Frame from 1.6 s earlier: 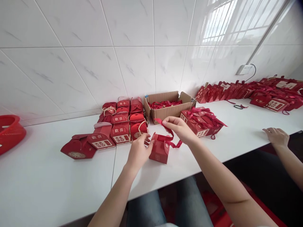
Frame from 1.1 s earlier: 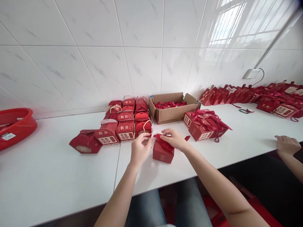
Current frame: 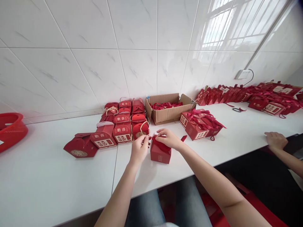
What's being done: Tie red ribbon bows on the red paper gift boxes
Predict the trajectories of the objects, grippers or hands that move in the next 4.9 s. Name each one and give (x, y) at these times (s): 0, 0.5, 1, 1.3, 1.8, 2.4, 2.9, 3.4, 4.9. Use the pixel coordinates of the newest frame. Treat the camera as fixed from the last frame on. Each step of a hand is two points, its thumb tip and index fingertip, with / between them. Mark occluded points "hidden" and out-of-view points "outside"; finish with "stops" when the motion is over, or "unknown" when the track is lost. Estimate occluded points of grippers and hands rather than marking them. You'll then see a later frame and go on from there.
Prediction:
red satin ribbon: (160, 143) (159, 140) (155, 136) (157, 137) (171, 139) (174, 133) (170, 126) (171, 125) (160, 116)
left hand: (150, 136)/(152, 137) (144, 128)/(143, 130) (129, 111)/(128, 113) (127, 106)/(127, 109) (132, 109)/(131, 103) (140, 106)/(135, 100) (154, 99)/(151, 95) (156, 100)/(153, 97) (169, 108)/(160, 104)
right hand: (156, 138)/(156, 142) (167, 130)/(168, 133) (179, 149)/(177, 151) (187, 137)/(187, 138) (189, 125)/(188, 125) (187, 112)/(185, 108) (175, 105)/(176, 104) (174, 102)/(175, 102) (165, 106)/(166, 113)

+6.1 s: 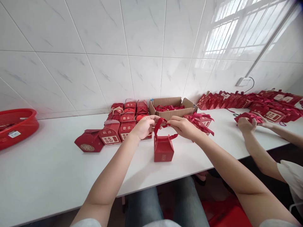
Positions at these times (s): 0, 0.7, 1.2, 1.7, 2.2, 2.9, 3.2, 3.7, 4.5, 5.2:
red satin ribbon: (161, 123) (163, 122) (162, 121) (165, 115) (168, 109) (173, 124) (174, 122) (174, 119) stops
left hand: (157, 125)/(163, 121) (167, 123)/(164, 120) (165, 122)/(162, 119) (160, 116)/(159, 116) (159, 112)/(158, 109) (154, 105)/(154, 101) (153, 104)/(153, 101) (155, 106)/(153, 102) (157, 106)/(153, 105) (159, 107)/(156, 106)
right hand: (171, 124)/(165, 127) (170, 119)/(165, 120) (167, 118)/(163, 120) (171, 115)/(169, 115) (180, 109)/(178, 110) (180, 109)/(178, 109) (180, 107)/(178, 108) (180, 103)/(179, 104) (178, 101)/(176, 103) (174, 102)/(173, 103)

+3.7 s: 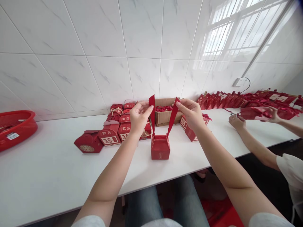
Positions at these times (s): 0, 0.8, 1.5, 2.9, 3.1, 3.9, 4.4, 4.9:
red satin ribbon: (172, 119) (172, 117) (171, 117) (159, 123) (160, 122) (160, 120) (162, 125) (160, 139)
left hand: (154, 106)/(151, 103) (155, 106)/(152, 106) (158, 107)/(154, 106) (157, 120)/(161, 123) (159, 126)/(164, 122) (158, 122)/(160, 121) (146, 122)/(145, 121) (125, 141)/(122, 142)
right hand: (177, 103)/(176, 104) (175, 102)/(174, 103) (171, 103)/(171, 103) (168, 122)/(161, 123) (169, 121)/(162, 122) (168, 119)/(164, 118) (180, 122)/(178, 124) (195, 140)/(195, 142)

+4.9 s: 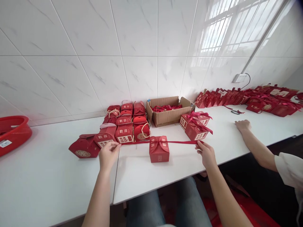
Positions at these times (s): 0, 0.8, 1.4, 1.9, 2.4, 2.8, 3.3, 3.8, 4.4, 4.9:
small red paper gift box: (159, 149) (160, 149) (161, 150) (161, 149) (162, 150) (162, 151) (163, 150) (163, 152) stops
red satin ribbon: (159, 141) (160, 143) (161, 142) (161, 143) (162, 145) (163, 146) (165, 145) stops
left hand: (123, 144)/(119, 146) (127, 153)/(125, 150) (157, 144)/(158, 139) (155, 141)/(151, 137) (154, 141)/(151, 148) (153, 143)/(151, 149) (153, 143)/(151, 142) (169, 140)/(166, 142) (159, 145)/(152, 149) (157, 144)/(151, 147)
right hand: (196, 141)/(196, 143) (203, 146)/(203, 144) (164, 148)/(160, 135) (165, 147)/(166, 133) (170, 144)/(176, 151) (172, 145)/(178, 151) (176, 150)/(178, 155) (169, 143)/(168, 142) (164, 143)/(164, 146) (165, 143)/(165, 146)

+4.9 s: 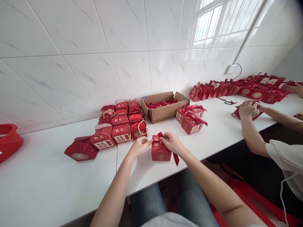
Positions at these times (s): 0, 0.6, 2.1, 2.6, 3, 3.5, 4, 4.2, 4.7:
red satin ribbon: (161, 139) (160, 136) (162, 142) (161, 141) (161, 143) stops
left hand: (153, 140)/(147, 144) (157, 123)/(157, 117) (159, 140)/(158, 139) (161, 144)/(160, 142) (157, 143)/(159, 143) (155, 142)/(158, 141) (157, 140)/(157, 138) (154, 141)/(156, 139) (155, 143)/(156, 143)
right hand: (161, 139)/(161, 142) (160, 141)/(162, 147) (160, 140)/(160, 145) (161, 140)/(161, 146) (167, 141)/(165, 136) (170, 140)/(162, 135) (167, 141)/(156, 142) (167, 143)/(157, 146) (166, 144)/(165, 142)

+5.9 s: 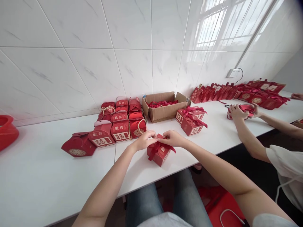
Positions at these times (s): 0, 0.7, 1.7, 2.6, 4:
left hand: (157, 138)/(155, 141) (157, 139)/(155, 140) (159, 140)/(158, 142) (164, 139)/(162, 139) (161, 137)/(160, 140)
right hand: (158, 139)/(168, 141) (161, 140)/(167, 144) (161, 136)/(169, 139) (162, 131)/(167, 140) (165, 132)/(171, 137)

